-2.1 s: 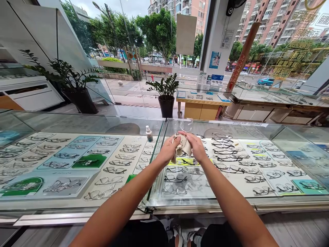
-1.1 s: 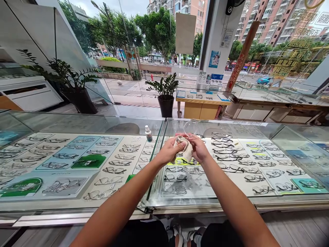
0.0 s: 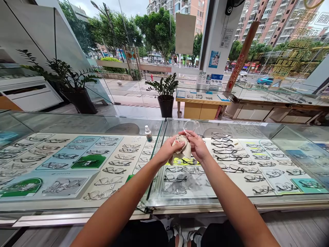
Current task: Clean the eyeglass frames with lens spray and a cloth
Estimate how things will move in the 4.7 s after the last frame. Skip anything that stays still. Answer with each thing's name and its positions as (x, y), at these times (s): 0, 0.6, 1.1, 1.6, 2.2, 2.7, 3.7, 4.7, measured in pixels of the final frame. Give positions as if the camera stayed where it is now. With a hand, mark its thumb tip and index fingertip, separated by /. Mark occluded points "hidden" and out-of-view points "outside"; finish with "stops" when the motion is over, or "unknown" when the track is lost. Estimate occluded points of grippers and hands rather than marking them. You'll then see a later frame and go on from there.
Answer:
clear-framed eyeglasses: (188, 132) (191, 130) (194, 130) (195, 131) (189, 140) (188, 144) (183, 91) (186, 96)
beige cleaning cloth: (181, 148) (181, 146) (181, 145) (170, 138) hidden hidden (158, 143) (158, 143)
left hand: (186, 142)/(187, 139) (183, 137)/(186, 136) (180, 135)/(183, 138) (168, 129)/(169, 134) (182, 144)/(178, 123) (183, 144)/(181, 129) (181, 98)/(161, 80) (183, 105)/(166, 90)
right hand: (186, 136)/(185, 132) (190, 133)/(188, 130) (192, 131)/(191, 128) (195, 129)/(192, 128) (188, 137)/(184, 141) (187, 141)/(183, 146) (193, 102)/(204, 85) (196, 104)/(206, 92)

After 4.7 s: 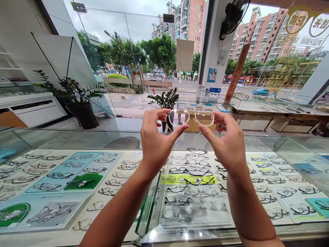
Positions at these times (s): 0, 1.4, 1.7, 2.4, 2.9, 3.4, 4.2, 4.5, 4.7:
clear-framed eyeglasses: (191, 117) (196, 118) (194, 118) (195, 117) (193, 122) (187, 129) (188, 121) (198, 129) (200, 133)
left hand: (189, 126)/(172, 112) (191, 127)/(176, 114) (191, 127)/(174, 113) (192, 128)/(174, 111) (191, 132)/(179, 111) (194, 137)/(185, 117) (196, 128)/(192, 131) (197, 133)/(194, 135) (198, 138)/(195, 139)
right hand: (201, 126)/(211, 112) (205, 126)/(216, 112) (204, 126)/(211, 112) (221, 113)/(215, 112) (213, 118)/(209, 114) (193, 132)/(193, 135) (193, 129)/(190, 130) (204, 146)/(200, 142) (251, 176)/(248, 173)

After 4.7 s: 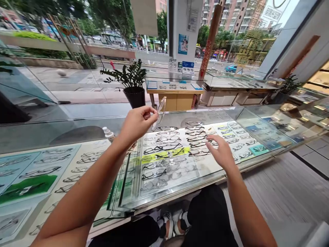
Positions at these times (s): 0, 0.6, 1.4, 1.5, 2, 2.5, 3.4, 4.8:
clear-framed eyeglasses: (160, 112) (171, 120) (169, 126) stops
white display case drawer: hidden hidden hidden hidden (182, 196) (182, 199) (191, 214) (194, 225)
left hand: (158, 116)/(156, 119) (169, 121)/(169, 121) (185, 130)/(181, 130) (195, 151)/(190, 152) (176, 205)/(174, 205) (162, 201)/(162, 201) (159, 215)/(157, 196) (159, 245)/(148, 214)
right hand: (208, 143)/(207, 141) (229, 150)/(231, 144) (229, 150)/(231, 145) (229, 150)/(231, 145) (210, 187)/(208, 186) (202, 208)/(198, 209) (230, 191)/(231, 192) (196, 127)/(196, 125)

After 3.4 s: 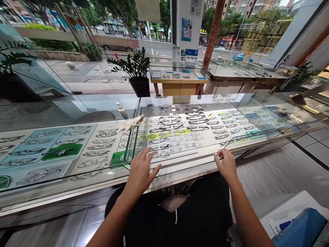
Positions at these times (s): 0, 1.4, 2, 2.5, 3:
dark-framed eyeglasses: (194, 108) (191, 106) (192, 104) (192, 101) (187, 159)
left hand: (159, 164)/(158, 153) (159, 183)/(151, 165) stops
right hand: (217, 155)/(218, 156) (193, 108)/(194, 106) unknown

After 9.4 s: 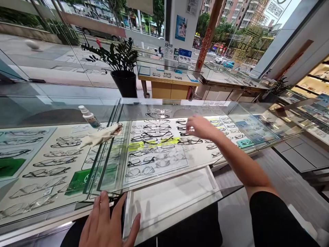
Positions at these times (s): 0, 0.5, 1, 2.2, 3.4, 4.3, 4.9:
dark-framed eyeglasses: (185, 126) (185, 125) (187, 120) (186, 157) (188, 142) stops
left hand: (134, 217)/(123, 196) (135, 218)/(126, 199) (135, 218)/(126, 200) stops
right hand: (187, 135)/(189, 137) (188, 126)/(188, 126) (190, 122)/(190, 124) (191, 156)/(189, 156) (194, 142)/(191, 142) (196, 144)/(194, 144) (194, 144)/(191, 142)

